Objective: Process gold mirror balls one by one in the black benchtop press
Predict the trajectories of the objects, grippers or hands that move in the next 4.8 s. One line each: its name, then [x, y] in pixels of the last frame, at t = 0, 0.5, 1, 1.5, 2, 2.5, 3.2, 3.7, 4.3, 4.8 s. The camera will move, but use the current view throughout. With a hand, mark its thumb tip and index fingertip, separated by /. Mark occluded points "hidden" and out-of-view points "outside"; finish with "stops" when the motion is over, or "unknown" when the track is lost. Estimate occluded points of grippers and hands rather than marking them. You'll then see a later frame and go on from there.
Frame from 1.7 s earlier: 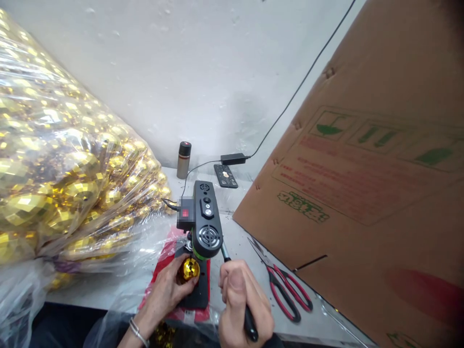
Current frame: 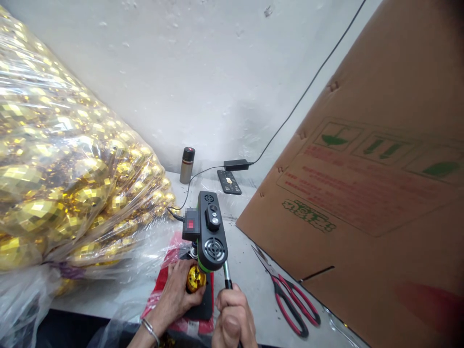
gold mirror ball: [196, 278] [195, 277] [195, 277] [168, 334] hidden hidden hidden hidden hidden hidden
gold mirror ball: hidden hidden hidden hidden hidden [125, 244] [121, 257] [166, 281] [188, 272] [191, 275]
left hand: [197, 286]/[199, 269] [198, 284]/[198, 268] [199, 282]/[197, 265] [137, 268]/[143, 256] [113, 252]/[129, 237] [108, 253]/[124, 239] [117, 262]/[123, 249] [166, 269]/[167, 270] [192, 282]/[189, 258] [191, 283]/[190, 262]
right hand: [234, 313]/[215, 327] [232, 315]/[215, 322] [226, 310]/[212, 317] [228, 294]/[219, 318] [228, 299]/[220, 326] [229, 299]/[221, 329] [227, 299]/[218, 325] [229, 299]/[217, 323] [230, 300]/[217, 320] [230, 303]/[219, 325]

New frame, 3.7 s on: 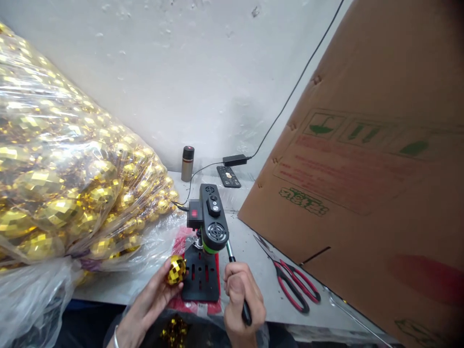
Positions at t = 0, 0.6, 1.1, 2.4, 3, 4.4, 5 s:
gold mirror ball: [175, 270] [196, 262] [199, 265] [202, 270] stops
press lever with black grip: [239, 283] [238, 283] [239, 284] [244, 281] [238, 282] hidden [229, 284]
left hand: [174, 259]/[176, 261] [200, 270]/[195, 249] [198, 272]/[196, 253] [204, 277]/[201, 258] [204, 279]/[204, 259] stops
right hand: [233, 276]/[224, 296] [234, 276]/[224, 294] [235, 279]/[226, 298] [239, 267]/[229, 285] [237, 283]/[224, 301] unknown

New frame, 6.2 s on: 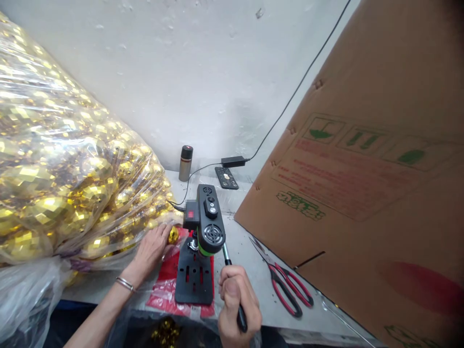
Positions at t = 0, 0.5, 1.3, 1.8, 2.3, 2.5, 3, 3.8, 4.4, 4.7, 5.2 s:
gold mirror ball: [172, 235] [172, 249] [197, 269] [198, 266] [197, 266] [197, 266] [197, 266] [196, 266] [183, 298] hidden hidden
gold mirror ball: hidden hidden [157, 228] [157, 228] [157, 228] [157, 228] [157, 228] [157, 228] [157, 228] [154, 230] [163, 248]
press lever with black grip: [234, 287] [236, 287] [235, 285] [233, 289] [232, 289] [232, 288] [231, 288] [224, 289] [237, 286] [235, 288] [234, 289]
left hand: [167, 240]/[172, 227] [173, 244]/[173, 238] [196, 276]/[196, 257] [200, 280]/[199, 260] [201, 279]/[200, 261] [201, 279]/[200, 261] [201, 280]/[199, 261] [200, 281]/[200, 262] [182, 297]/[182, 268] [153, 233]/[155, 228] [169, 245]/[166, 249]
right hand: [229, 279]/[218, 298] [229, 277]/[220, 297] [230, 277]/[221, 296] [229, 288]/[216, 301] [232, 289]/[216, 302] [232, 291]/[216, 303] [232, 291]/[216, 302] [226, 297]/[210, 307] [233, 271]/[221, 294] [232, 276]/[220, 301] [230, 278]/[218, 300]

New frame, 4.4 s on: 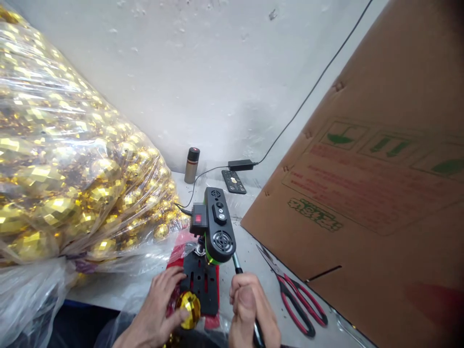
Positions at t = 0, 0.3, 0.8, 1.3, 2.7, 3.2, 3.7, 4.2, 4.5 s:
gold mirror ball: [161, 231] [159, 233] [168, 252] [186, 271] [190, 270] [200, 276] [203, 275] stops
left hand: [185, 305]/[185, 274] [157, 235]/[160, 230] [173, 249]/[169, 252] [186, 267]/[180, 257] [192, 271]/[189, 258] [199, 285]/[198, 264] [205, 280]/[203, 264] [205, 284]/[205, 265] [206, 284]/[205, 267]
right hand: [243, 284]/[230, 308] [241, 290]/[229, 316] [240, 291]/[226, 314] [244, 283]/[233, 308] [244, 287]/[233, 314] [245, 288]/[234, 316] [244, 290]/[235, 318] [243, 296]/[227, 320] [244, 300]/[226, 316]

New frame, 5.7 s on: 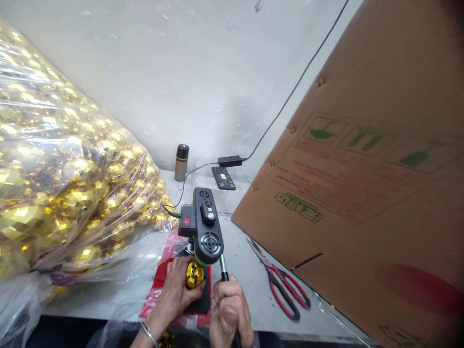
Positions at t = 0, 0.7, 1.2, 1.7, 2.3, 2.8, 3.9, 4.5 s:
gold mirror ball: [194, 275] [194, 275] [178, 325] hidden hidden hidden hidden hidden
gold mirror ball: hidden hidden hidden [151, 234] [155, 247] [185, 269] [194, 276] [195, 276]
press lever with black grip: [230, 300] [222, 300] [234, 295] [233, 299] [232, 299] [239, 295] [231, 297] [231, 297]
left hand: [197, 281]/[195, 267] [199, 280]/[196, 264] [144, 267]/[152, 252] [138, 240]/[151, 231] [161, 249]/[160, 233] [189, 275]/[184, 255] [196, 284]/[196, 266] [195, 284]/[196, 266]
right hand: [231, 303]/[213, 314] [223, 305]/[210, 312] [229, 286]/[220, 311] [228, 287]/[216, 312] [228, 288]/[217, 311] [232, 281]/[221, 303] [232, 298]/[214, 318] [231, 302]/[215, 318]

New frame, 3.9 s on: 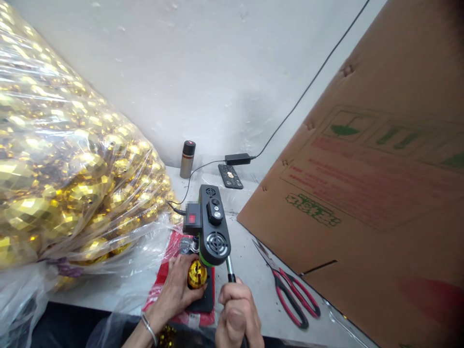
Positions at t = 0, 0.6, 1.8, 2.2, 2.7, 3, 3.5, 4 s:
gold mirror ball: hidden hidden [174, 218] [174, 218] [170, 229] [165, 252] [166, 269] [183, 273]
press lever with black grip: [237, 302] [236, 301] [246, 304] [242, 305] [237, 306] [237, 304] [237, 304] [244, 302]
left hand: [199, 283]/[199, 265] [199, 283]/[200, 265] [200, 283]/[201, 262] [169, 244]/[173, 230] [178, 229]/[176, 220] [172, 255]/[174, 244] [175, 262]/[170, 249] [190, 272]/[185, 254]
right hand: [238, 302]/[218, 322] [237, 306]/[219, 322] [242, 283]/[226, 306] unknown

